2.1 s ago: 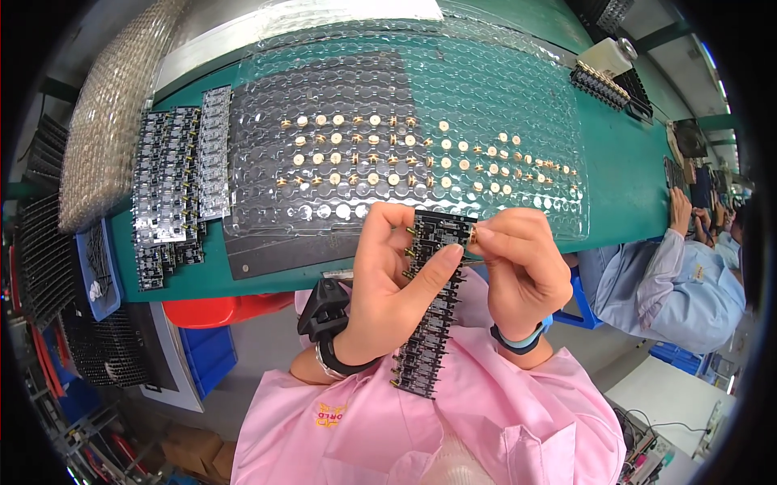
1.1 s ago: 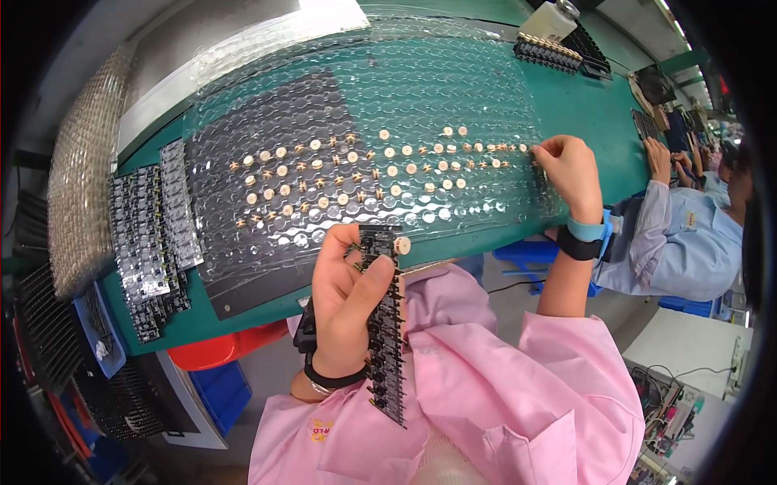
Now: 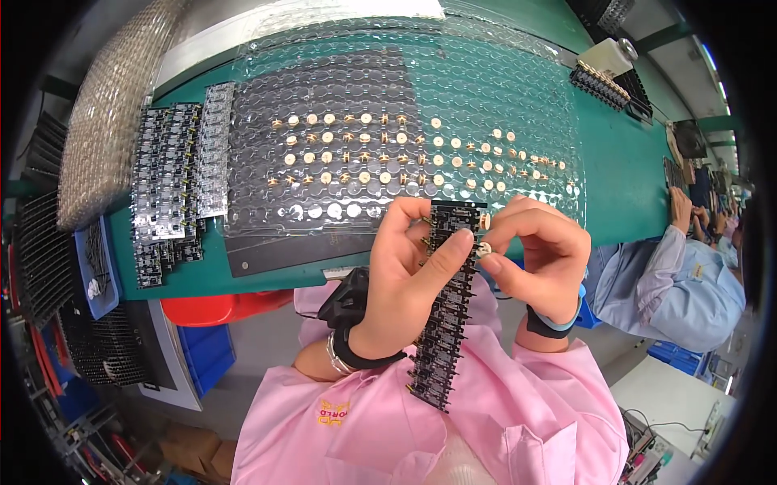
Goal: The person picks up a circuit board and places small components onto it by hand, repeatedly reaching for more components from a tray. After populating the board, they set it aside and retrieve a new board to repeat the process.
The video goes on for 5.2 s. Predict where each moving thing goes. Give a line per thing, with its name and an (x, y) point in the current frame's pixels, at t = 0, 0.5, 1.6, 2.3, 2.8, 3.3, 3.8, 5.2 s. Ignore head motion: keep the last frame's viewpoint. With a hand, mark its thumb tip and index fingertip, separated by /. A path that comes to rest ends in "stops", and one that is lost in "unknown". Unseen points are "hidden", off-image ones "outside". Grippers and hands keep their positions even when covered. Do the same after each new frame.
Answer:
small round white-and-gold component: (486, 222) (485, 220) (483, 220) (461, 218) (463, 219) (496, 215) (489, 215) (486, 214)
small round white-and-gold component: (483, 250) (489, 250) (482, 246) (460, 245) (462, 245) (495, 241) (489, 241) (487, 239)
small round white-and-gold component: hidden hidden hidden hidden (571, 181) (522, 261) (499, 264) (491, 259)
left hand: (461, 235)/(443, 213) (463, 235)/(442, 215) (463, 235)/(441, 216) (440, 232)/(434, 201) (438, 233)/(429, 208) (467, 222)/(455, 202) (465, 232)/(452, 213) (468, 229)/(447, 209)
right hand: (484, 260)/(493, 240) (485, 264)/(500, 240) (499, 254)/(495, 245) (591, 188)/(595, 186) (577, 178)/(584, 181) (519, 267)/(530, 250) (493, 278)/(509, 256) (493, 267)/(496, 262)

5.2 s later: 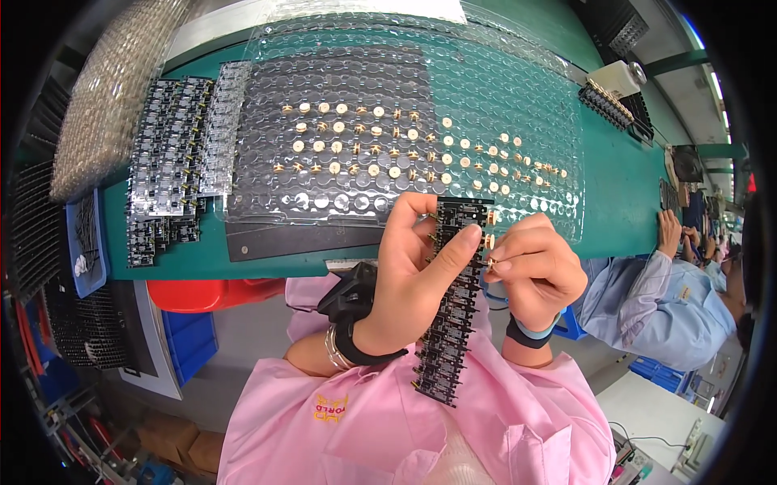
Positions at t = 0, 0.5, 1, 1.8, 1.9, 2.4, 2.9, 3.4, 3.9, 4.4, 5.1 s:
black circuit board strip: (453, 299) (452, 304) (443, 302) (442, 298) (441, 299) (436, 298) (431, 298) (437, 296) (434, 296) (435, 296) (441, 295)
small round white-and-gold component: (490, 218) (493, 220) (482, 217) (477, 213) (476, 215) (469, 215) (466, 211) (471, 207) (465, 203) (465, 202) (472, 201)
small round white-and-gold component: (489, 242) (490, 244) (479, 242) (474, 237) (473, 240) (467, 240) (464, 237) (469, 232) (464, 228) (464, 228) (471, 226)
small round white-and-gold component: (490, 262) (486, 269) (475, 268) (472, 263) (470, 266) (465, 266) (462, 262) (467, 257) (462, 254) (463, 253) (471, 250)
small round white-and-gold component: (517, 141) (517, 141) (517, 141) (517, 141) (517, 141) (517, 141) (514, 142) (527, 148) (496, 242) (522, 250) (475, 269)
left hand: (472, 231)/(452, 210) (472, 231)/(452, 210) (458, 231)/(445, 214) (453, 226)/(444, 206) (451, 230)/(444, 208) (445, 229)/(439, 210) (441, 222)/(433, 200) (447, 221)/(438, 204) (441, 218)/(433, 201) (442, 219)/(432, 199) (451, 217)/(436, 202)
right hand: (491, 270)/(496, 265) (515, 257)/(514, 258) (518, 144)/(528, 151) (524, 193)/(532, 190) (516, 193)/(525, 189) (538, 150)/(544, 150) (520, 143)/(526, 148) (531, 157)/(534, 151) (494, 253)/(506, 239) (515, 264)/(518, 243) (483, 270)/(496, 268)

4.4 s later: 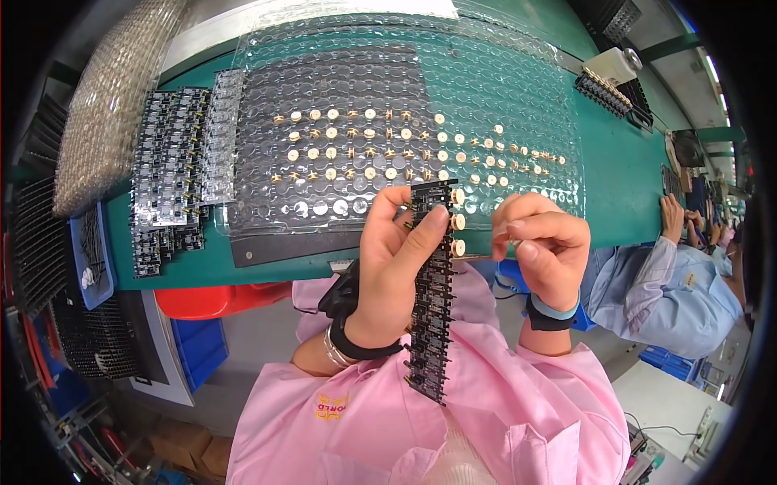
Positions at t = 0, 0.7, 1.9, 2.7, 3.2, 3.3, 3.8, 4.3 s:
small round white-and-gold component: (458, 196) (464, 195) (458, 201) (455, 189) (472, 194) (470, 193) (479, 200) (489, 207)
small round white-and-gold component: (458, 222) (465, 219) (458, 228) (455, 214) (472, 220) (471, 219) (479, 227) (487, 233)
small round white-and-gold component: (458, 247) (466, 243) (457, 254) (455, 240) (471, 246) (470, 246) (477, 253) (484, 258)
small round white-and-gold component: (515, 241) (470, 262) (456, 280) (456, 265) (468, 273) (466, 272) (472, 277) (478, 284)
small round white-and-gold component: (499, 129) (499, 129) (499, 129) (493, 231) (476, 298) (477, 300) (473, 302) (478, 308)
left hand: (435, 214)/(425, 195) (444, 212)/(430, 198) (431, 218)/(424, 200) (435, 208)/(427, 191) (447, 210)/(431, 196) (447, 212)/(433, 196) (457, 216)/(435, 195) (468, 224)/(444, 202)
right hand: (510, 256)/(512, 235) (479, 263)/(491, 261) (533, 137)/(533, 131) (512, 217)/(512, 210) (480, 299)/(482, 291) (477, 296)/(487, 297) (481, 295)/(478, 284) (487, 308)/(487, 296)

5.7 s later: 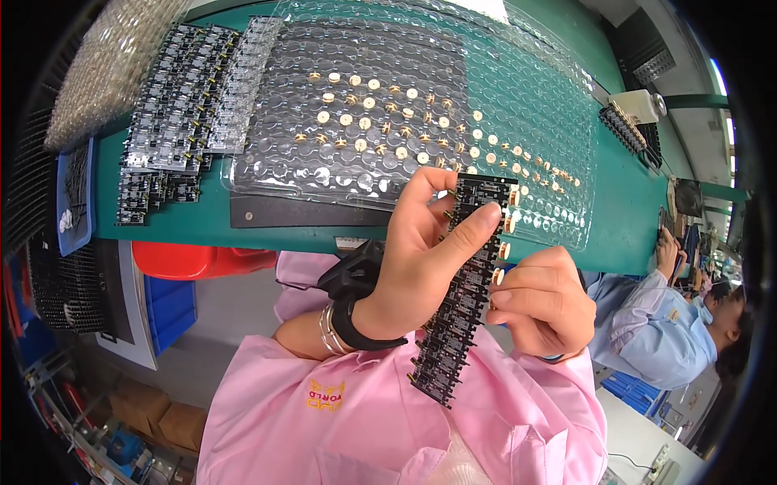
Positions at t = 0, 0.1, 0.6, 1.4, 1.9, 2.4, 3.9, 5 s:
black circuit board strip: (464, 291) (464, 292) (452, 287) (424, 282) (420, 281) (418, 280) (446, 300) (440, 294)
small round white-and-gold component: (515, 195) (516, 195) (497, 192) (460, 183) (460, 178) (450, 167) (503, 190) (487, 174)
small round white-and-gold component: (509, 224) (510, 225) (491, 220) (457, 212) (456, 206) (450, 196) (499, 215) (485, 202)
small round white-and-gold component: (504, 251) (505, 252) (486, 247) (453, 240) (454, 235) (448, 225) (494, 242) (483, 229)
small round white-and-gold component: (498, 276) (498, 277) (481, 274) (449, 269) (449, 263) (447, 256) (488, 269) (477, 257)
small round white-and-gold component: (490, 303) (491, 304) (474, 299) (444, 295) (445, 291) (444, 285) (480, 294) (472, 286)
small round white-and-gold component: (477, 115) (477, 115) (477, 115) (477, 117) (496, 125) (483, 265) (467, 348) (497, 335)
left hand: (489, 209)/(467, 186) (488, 209)/(467, 186) (475, 203)/(462, 186) (432, 194)/(436, 170) (428, 190)/(429, 169) (417, 182)/(430, 175) (479, 198)/(461, 187) (466, 189)/(454, 186)
right hand: (481, 312)/(501, 296) (482, 309)/(499, 298) (482, 319)/(495, 292) (493, 116)/(494, 112) (515, 129)/(514, 121) (495, 254)/(500, 253) (482, 342)/(474, 336) (470, 351)/(483, 316)

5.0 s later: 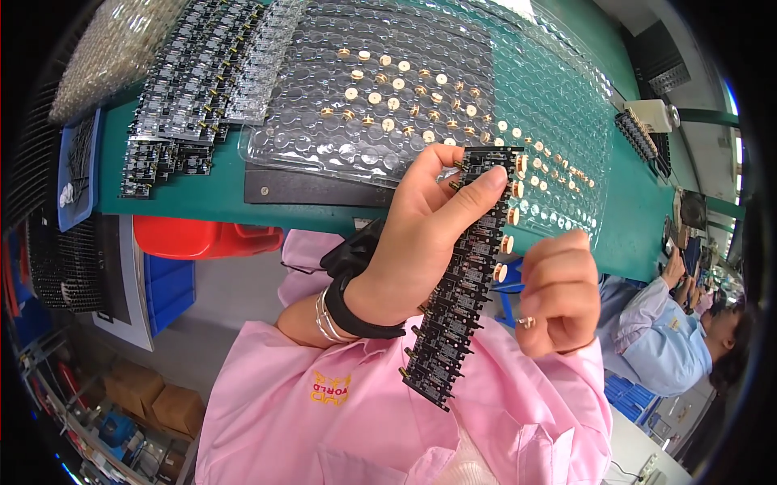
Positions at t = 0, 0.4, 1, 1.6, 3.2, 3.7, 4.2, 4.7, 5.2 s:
black circuit board strip: (467, 279) (473, 281) (476, 271) (478, 273) (477, 265) (477, 268) (410, 263) (402, 256) (411, 246)
small round white-and-gold component: (521, 162) (528, 167) (524, 166) (530, 177) (523, 165) (524, 167) (434, 138) (422, 133) (429, 123)
small round white-and-gold component: (517, 189) (526, 194) (521, 194) (525, 203) (521, 194) (521, 195) (433, 172) (423, 165) (431, 153)
small round white-and-gold component: (514, 216) (521, 222) (517, 222) (520, 229) (517, 220) (517, 224) (431, 205) (423, 197) (433, 183)
small round white-and-gold component: (506, 244) (515, 251) (512, 250) (512, 256) (513, 247) (511, 251) (430, 239) (423, 230) (435, 217)
small round white-and-gold component: (500, 273) (508, 279) (505, 279) (506, 283) (506, 273) (504, 276) (429, 272) (423, 263) (436, 249)
small round white-and-gold component: (526, 323) (508, 312) (503, 305) (500, 307) (501, 298) (498, 302) (426, 304) (422, 293) (435, 279)
small round white-and-gold component: hidden hidden hidden hidden hidden hidden hidden (476, 97) (495, 121)
left hand: (502, 174)/(485, 171) (508, 179)/(487, 168) (503, 179)/(474, 160) (506, 186)/(477, 163) (502, 176)/(472, 157) (502, 181)/(475, 161) (395, 152)/(428, 146) (382, 148)/(414, 133) (392, 138)/(415, 148)
right hand: (495, 339)/(512, 302) (474, 345)/(507, 295) (477, 336)/(506, 292) (490, 330)/(512, 297) (492, 314)/(515, 286) (501, 274)/(523, 262) (524, 101)/(520, 91) (493, 98)/(492, 93) (511, 125)/(508, 122)

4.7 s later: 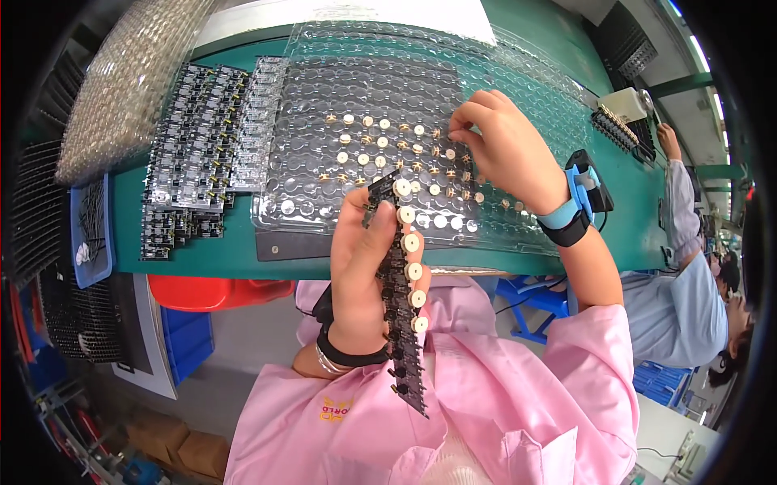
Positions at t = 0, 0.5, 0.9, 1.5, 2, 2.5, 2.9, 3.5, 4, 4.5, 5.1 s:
black circuit board strip: (399, 295) (406, 285) (417, 273) (424, 263) (430, 259) (427, 255) (390, 275) (384, 269) (388, 269) (396, 264) (397, 257)
small round white-and-gold component: (402, 187) (406, 176) (405, 155) (409, 151) (416, 151) (416, 153) (374, 164) (370, 160) (374, 159) (377, 153) (367, 146)
small round white-and-gold component: (407, 215) (412, 202) (413, 180) (420, 174) (427, 174) (427, 177) (385, 189) (379, 185) (383, 184) (387, 178) (381, 168)
small round white-and-gold component: (410, 242) (417, 229) (421, 207) (430, 199) (437, 198) (436, 201) (395, 216) (389, 212) (394, 210) (399, 202) (393, 192)
small round white-and-gold component: (414, 270) (423, 257) (428, 233) (440, 226) (446, 225) (445, 226) (405, 244) (398, 239) (404, 237) (408, 229) (405, 216)
small round white-and-gold component: (418, 298) (427, 285) (436, 262) (448, 252) (455, 251) (453, 250) (414, 272) (407, 267) (411, 264) (417, 256) (416, 242)
small round white-and-gold component: (420, 324) (430, 311) (443, 289) (456, 277) (462, 276) (460, 274) (421, 299) (414, 293) (419, 290) (425, 282) (427, 268)
small round white-and-gold component: (450, 135) (468, 158) (503, 253) (471, 303) (471, 295) (464, 297) (429, 324) (421, 317) (426, 315) (432, 307) (437, 292)
small round white-and-gold component: hidden hidden hidden hidden hidden hidden hidden (442, 127) (463, 138) (471, 223) (457, 324)
left hand: (370, 206)/(395, 188) (377, 195)/(397, 200) (377, 178)/(396, 189) (385, 168)/(388, 169) (400, 174)/(385, 168) (392, 173)/(385, 169) (353, 188)/(366, 185) (345, 186)/(359, 182) (350, 183)/(362, 177) (353, 176)/(363, 175) (342, 173)/(349, 171)
right hand: (466, 133)/(464, 128) (483, 158)/(480, 156) (512, 250)/(494, 245) (481, 307)/(474, 290) (467, 309)/(475, 286) (459, 313)/(471, 286) (473, 132)/(479, 124) (444, 124)/(460, 129) (471, 137)/(477, 140) (480, 213)/(471, 213) (468, 326)/(457, 310)

